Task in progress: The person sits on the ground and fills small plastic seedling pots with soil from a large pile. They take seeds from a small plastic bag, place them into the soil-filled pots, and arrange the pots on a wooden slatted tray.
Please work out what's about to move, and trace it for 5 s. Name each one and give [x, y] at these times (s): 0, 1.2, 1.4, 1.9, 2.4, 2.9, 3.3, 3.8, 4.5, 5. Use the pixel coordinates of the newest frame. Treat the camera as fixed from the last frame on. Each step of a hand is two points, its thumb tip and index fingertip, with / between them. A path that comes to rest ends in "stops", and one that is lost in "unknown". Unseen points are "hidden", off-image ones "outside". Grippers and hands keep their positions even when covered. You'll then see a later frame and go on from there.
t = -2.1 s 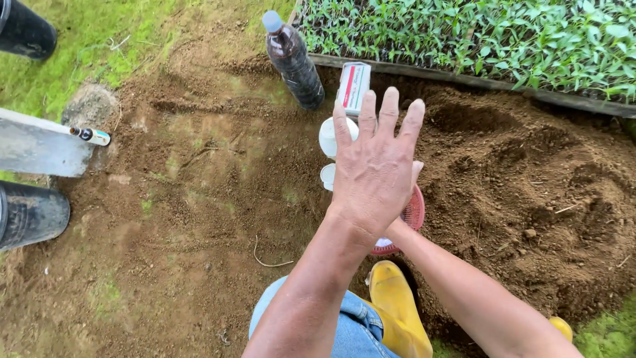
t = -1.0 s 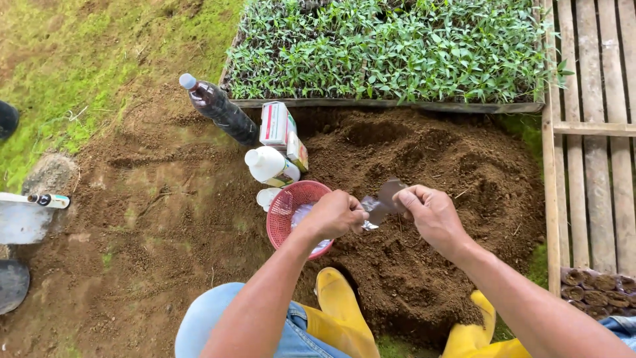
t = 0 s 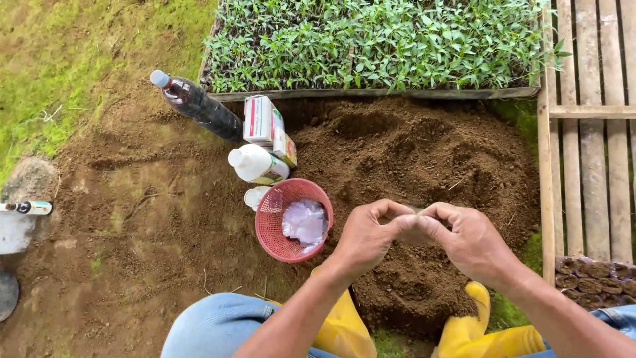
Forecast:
small clear plastic seedling bag: [416, 223] [413, 227] [416, 223] [419, 220] [414, 217] [414, 218] [413, 218] [405, 202] stops
left hand: [423, 218]/[417, 215] [419, 208]/[416, 221] [414, 204]/[411, 218] [416, 214]/[414, 218] [408, 203]/[403, 216] [407, 205]/[406, 217] [399, 199]/[395, 213] [407, 207]/[395, 186] [404, 200]/[399, 203] [407, 201]/[404, 205]
right hand: [416, 219]/[409, 229] [415, 207]/[410, 224] [417, 205]/[413, 227] [418, 204]/[414, 226] [418, 203]/[412, 222] [413, 205]/[409, 219] [418, 203]/[410, 216] [418, 208]/[412, 220] [414, 210]/[409, 216] [425, 206]/[410, 206]

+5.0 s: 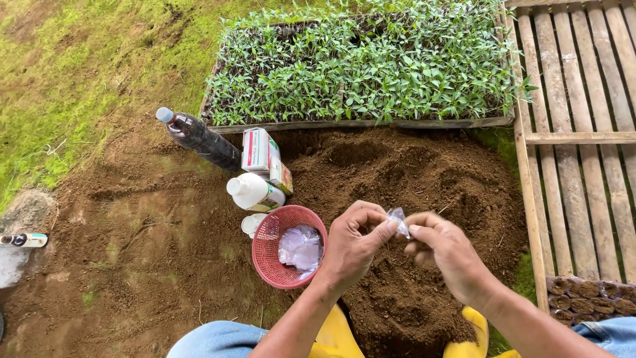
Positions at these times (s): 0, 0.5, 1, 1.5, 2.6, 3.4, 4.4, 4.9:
small clear plastic seedling bag: [399, 222] [396, 215] [401, 218] [402, 219] [371, 209] [391, 233] [402, 232] [393, 225]
left hand: [396, 224]/[394, 227] [369, 203]/[380, 221] [403, 231]/[407, 226] [394, 227]/[406, 214] [381, 238]/[379, 219] [394, 255]/[395, 243] [406, 255]/[406, 241] [391, 246]/[392, 235]
right hand: [415, 228]/[401, 229] [413, 225]/[408, 224] [410, 226]/[406, 224] [415, 220]/[411, 223] [381, 232]/[393, 209] [449, 171]/[438, 187] [438, 189]/[421, 212] [422, 216]/[405, 210]

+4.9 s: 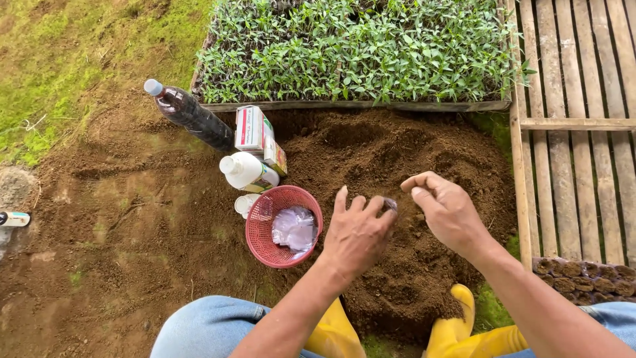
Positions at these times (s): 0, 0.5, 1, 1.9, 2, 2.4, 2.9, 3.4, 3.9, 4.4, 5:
small clear plastic seedling bag: [390, 206] [393, 205] [387, 207] [389, 205] [390, 205] [386, 198] [380, 190] [382, 198] [393, 210] [386, 206] [389, 198]
left hand: [387, 226]/[388, 216] [399, 231]/[398, 207] [383, 232]/[388, 217] [388, 229]/[395, 210] [387, 231]/[390, 215] [381, 230]/[386, 211] [384, 220]/[384, 195] [379, 225]/[382, 208] [393, 237]/[393, 222] [383, 233]/[383, 220] [386, 226]/[386, 214]
right hand: [419, 197]/[403, 191] [411, 273]/[398, 269] [440, 157]/[429, 172] [417, 198]/[393, 185] [405, 207]/[392, 176] [379, 226]/[369, 182] [394, 295]/[388, 259] [413, 188]/[406, 199] [436, 173]/[411, 186] [391, 206]/[378, 184] [409, 192]/[396, 172]

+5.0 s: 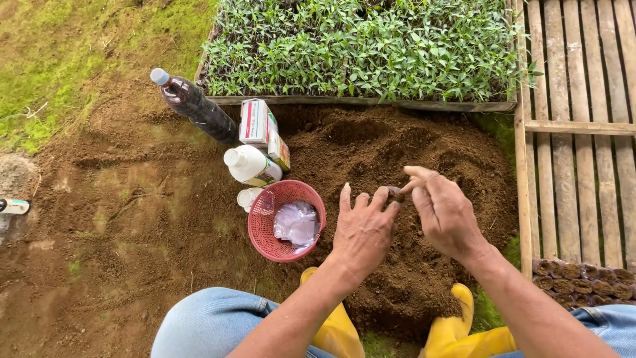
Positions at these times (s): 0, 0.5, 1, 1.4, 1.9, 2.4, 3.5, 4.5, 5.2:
small clear plastic seedling bag: [395, 194] [398, 203] [400, 200] [394, 200] [394, 202] [395, 202] [391, 203] [383, 200] [385, 200]
left hand: [391, 222]/[392, 210] [400, 225]/[399, 214] [400, 213]/[398, 207] [394, 197]/[387, 184] [390, 204]/[388, 189] [379, 204]/[388, 191] [389, 199]/[386, 183] [382, 201]/[386, 184] [389, 198]/[391, 182]
right hand: [417, 188]/[404, 167] [406, 194]/[387, 190] [400, 191]/[385, 187] [396, 189]/[382, 187] [398, 190]/[383, 186] [399, 191]/[384, 187] [398, 190]/[389, 186] [397, 194]/[395, 195] [396, 199]/[392, 202]

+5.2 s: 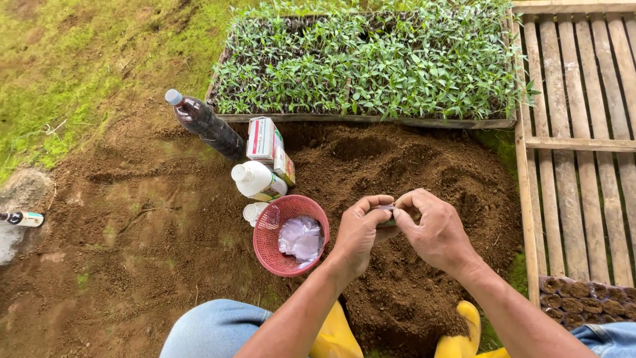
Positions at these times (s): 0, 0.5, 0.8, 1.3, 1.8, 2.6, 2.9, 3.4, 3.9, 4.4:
small clear plastic seedling bag: [387, 215] [387, 216] [391, 216] [382, 218] [378, 214] [379, 215] [351, 197] [346, 194] [380, 211] [419, 245]
left hand: [390, 212]/[392, 198] [394, 211]/[391, 201] [359, 192]/[392, 201] [354, 187]/[389, 209] [359, 188]/[382, 212] [360, 195]/[389, 211] [327, 180]/[361, 191] [328, 179]/[359, 186] [359, 191]/[392, 207] [403, 219]/[426, 246]
right hand: [398, 214]/[394, 217] [397, 210]/[394, 215] [403, 206]/[398, 213] [398, 209]/[394, 215] [396, 222]/[392, 190] [399, 218]/[380, 192] [406, 216]/[394, 199] [418, 307]/[396, 303] [454, 209]/[445, 226] [465, 191]/[457, 223]

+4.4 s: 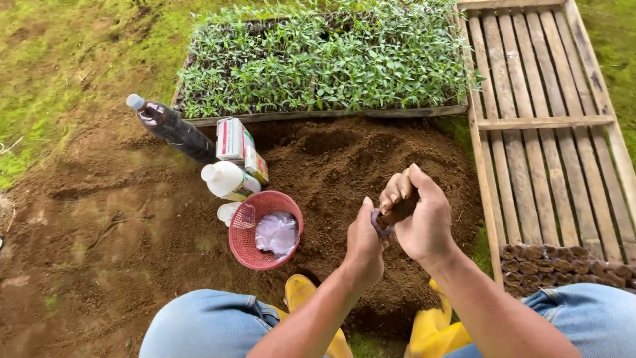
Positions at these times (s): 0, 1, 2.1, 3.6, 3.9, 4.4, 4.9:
small clear plastic seedling bag: [382, 222] [377, 223] [360, 213] stops
left hand: [366, 200]/[388, 222] [360, 201]/[383, 213] [341, 191]/[368, 199] [340, 189]/[372, 198] stops
right hand: [415, 166]/[409, 195] [420, 181]/[406, 205] [377, 220]/[367, 195] [390, 203]/[366, 204] [391, 204]/[363, 206] [390, 203]/[375, 215] [392, 204]/[366, 211]

